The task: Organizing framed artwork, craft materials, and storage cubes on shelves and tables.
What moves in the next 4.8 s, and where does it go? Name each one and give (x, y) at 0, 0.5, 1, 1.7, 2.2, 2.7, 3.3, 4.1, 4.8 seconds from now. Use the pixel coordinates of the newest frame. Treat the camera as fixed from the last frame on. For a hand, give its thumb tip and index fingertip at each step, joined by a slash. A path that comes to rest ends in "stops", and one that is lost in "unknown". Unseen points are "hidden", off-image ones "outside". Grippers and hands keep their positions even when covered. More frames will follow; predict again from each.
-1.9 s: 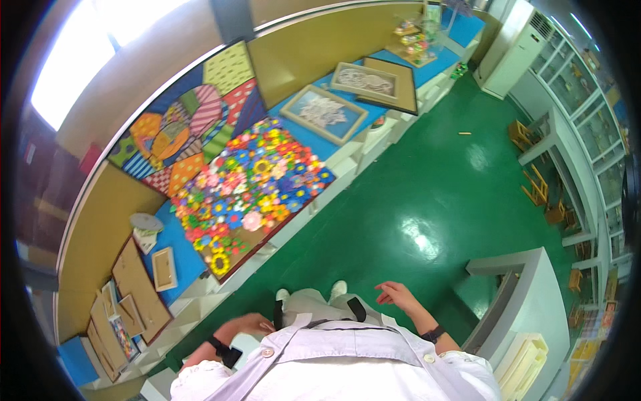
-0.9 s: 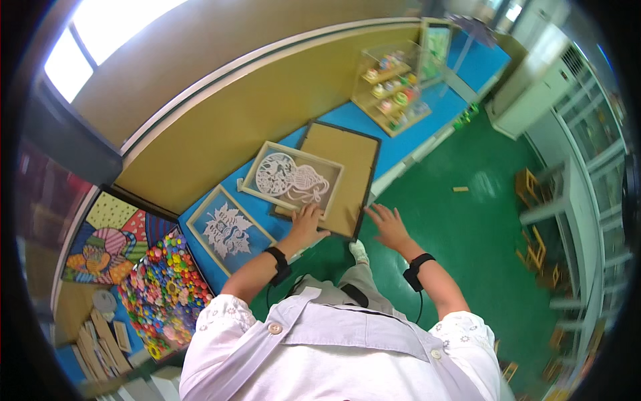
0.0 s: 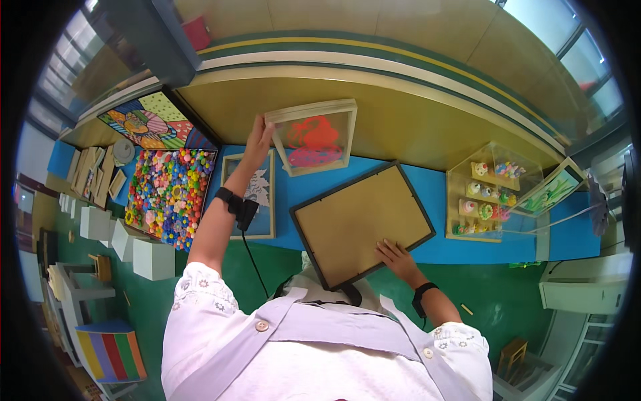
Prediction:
black-framed Stitch cartoon picture: (363, 225) (372, 221) (389, 178) (390, 163) (412, 142) (419, 143) (414, 148) stops
wooden frame with leaf paper-cut: (252, 194) (252, 194) (252, 194) (248, 195) (247, 192) (247, 194) (241, 187) (234, 134) (242, 137)
left hand: (272, 121)/(271, 109) (284, 110)/(274, 101) (269, 178)/(263, 161) (252, 240)/(260, 217) (252, 235)/(259, 214) (255, 242)/(264, 218) (234, 221)/(236, 218) (225, 109)/(227, 94) (237, 104)/(247, 94)
right hand: (388, 258)/(377, 247) (405, 245)/(400, 234) (421, 155)/(415, 139) (412, 143)/(417, 131) (462, 155)/(460, 156) (457, 160)/(453, 164) (447, 178)/(457, 174) (394, 249)/(395, 250) (339, 269)/(340, 268)

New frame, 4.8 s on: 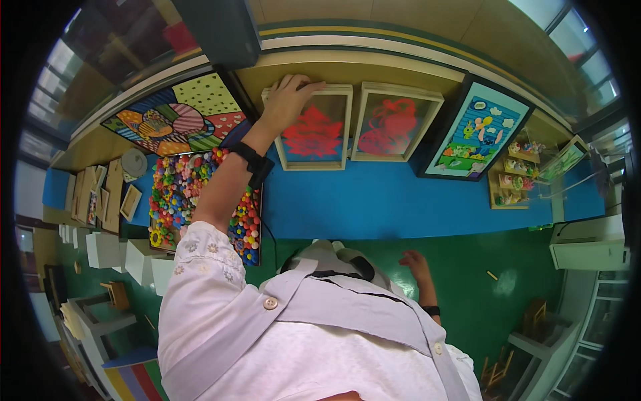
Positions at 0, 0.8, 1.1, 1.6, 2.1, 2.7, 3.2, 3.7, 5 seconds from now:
white storage cube: (163, 276) (163, 276) (163, 276) (163, 276) (163, 276) (163, 276) (164, 267) (155, 228) (134, 227)
left hand: (308, 92)/(322, 81) (284, 282)/(285, 279) (264, 325)/(265, 320) (226, 363)/(227, 360) (161, 348)/(162, 346) (180, 305)/(181, 308) (173, 285)/(178, 285) (166, 233)/(169, 236) (144, 267)/(142, 268)
right hand: (406, 251)/(404, 250) (360, 219)/(352, 220) (278, 248)/(272, 256) (221, 299)/(224, 303) (143, 254)/(144, 258) (188, 261)/(186, 254) (188, 253)/(191, 245) (178, 239)/(186, 235) (152, 245)/(155, 238)

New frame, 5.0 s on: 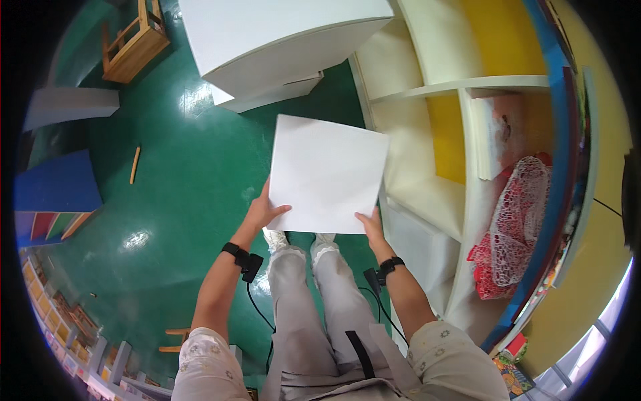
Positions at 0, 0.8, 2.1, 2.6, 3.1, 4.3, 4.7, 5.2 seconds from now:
white storage cube: (327, 175) (399, 155) (426, 144) stops
white storage cube: (280, 35) (280, 35) (276, 6) outside outside outside stops
white storage cube: (268, 93) (268, 93) (268, 93) (268, 93) (268, 93) (268, 93) (313, 48) (330, 32)
left hand: (289, 206)/(270, 173) (351, 182)/(337, 153) (232, 38)/(215, 42) (342, 8)/(298, 4) outside (229, 62)/(206, 57) (269, 63)/(261, 58) (289, 52)/(277, 42)
right hand: (354, 212)/(363, 203) (381, 209)/(403, 186) (363, 21)/(390, 23) (460, 58)/(490, 84) (458, 59)/(491, 85) (336, 79)/(344, 79) (367, 89)/(377, 86) (398, 78)/(410, 88)

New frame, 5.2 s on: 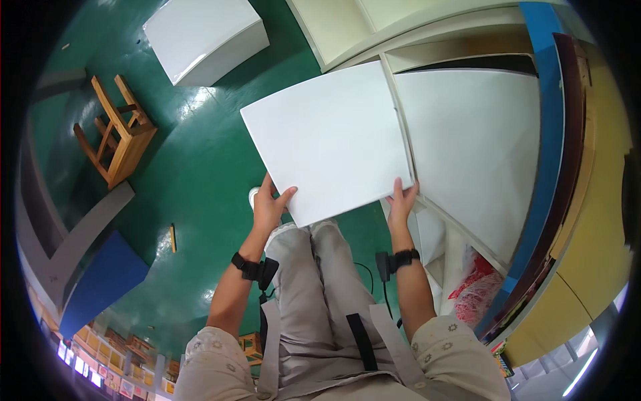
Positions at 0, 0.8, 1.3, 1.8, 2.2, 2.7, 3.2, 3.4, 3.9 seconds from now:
white storage cube: (329, 142) (358, 140) (373, 125) stops
white storage cube: (205, 38) (205, 38) (205, 38) (205, 38) (207, 39) outside outside stops
left hand: (295, 186)/(279, 165) (346, 173)/(327, 149) (322, 160)/(323, 145) (154, 123)/(145, 121) (184, 63)/(176, 77) (247, 7)/(232, 16) (265, 20)/(269, 17) (157, 46)/(166, 45) (77, 111)/(79, 112)
right hand: (397, 177)/(410, 173) (390, 186)/(401, 180) (373, 206)/(371, 201) (274, 60)/(284, 48) (249, 37)/(269, 28) (342, 20)/(366, 24) (301, 69)/(308, 70) (313, 83)/(317, 76) (280, 288)/(285, 275)

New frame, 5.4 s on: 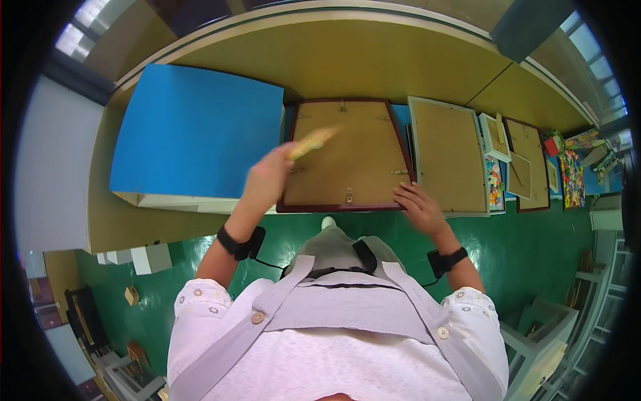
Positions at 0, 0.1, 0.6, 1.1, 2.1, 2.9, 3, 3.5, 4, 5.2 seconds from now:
small wooden frame with clay flowers: (312, 143) (278, 123) (225, 173) (318, 165) (319, 112) (312, 110) stops
red-framed black-and-white portrait: (346, 156) (347, 149) (366, 71) (357, 59) stops
gray-framed white flower picture: (448, 156) (448, 156) (448, 156) (448, 156) (448, 156) (453, 160) (454, 160) (496, 149) (465, 75) (459, 77)
left hand: (289, 161)/(290, 144) (242, 144)/(239, 131) (184, 191)/(191, 174) (292, 159)/(290, 158) (303, 102)/(309, 90) (408, 199)/(435, 193) (406, 198)/(429, 195) (452, 153)/(459, 148) (438, 34)/(433, 29) (427, 69)/(425, 45)
right hand: (404, 207)/(399, 194) (413, 196)/(410, 183) (441, 57)/(447, 53) (416, 45)/(408, 50) (452, 136)/(447, 136) (474, 215)/(470, 213) (477, 217)/(469, 213) (501, 212)/(494, 208) (500, 212)/(492, 209) (495, 229)/(489, 226)

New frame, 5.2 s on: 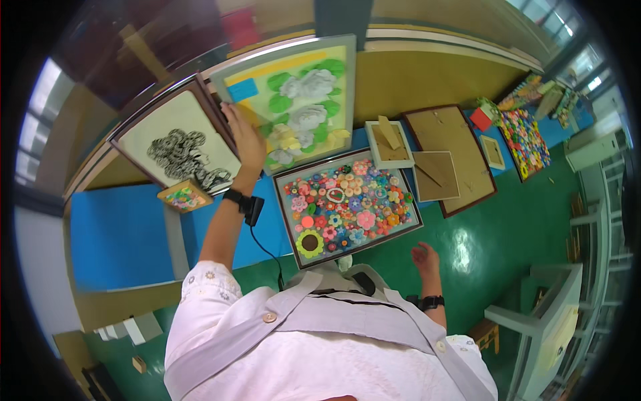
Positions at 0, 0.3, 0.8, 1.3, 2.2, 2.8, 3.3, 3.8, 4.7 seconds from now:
small white frame with stand: (389, 143) (389, 143) (389, 143) (388, 137) (399, 134) (393, 145) (404, 137) (404, 126) (381, 118)
left hand: (251, 119)/(230, 101) (304, 153)/(303, 130) (367, 173)/(373, 152) (368, 163)/(370, 155) (375, 118)/(371, 112) (379, 171)/(385, 144) (392, 159)/(393, 136) (389, 144)/(393, 127) (357, 112)/(351, 101)
right hand: (426, 241)/(419, 240) (447, 223)/(443, 221) (440, 209)/(437, 183) (434, 211)/(426, 190) (415, 217)/(404, 208) (420, 218)/(410, 207) (417, 213)/(409, 209) (414, 217)/(405, 211) (423, 210)/(409, 200)

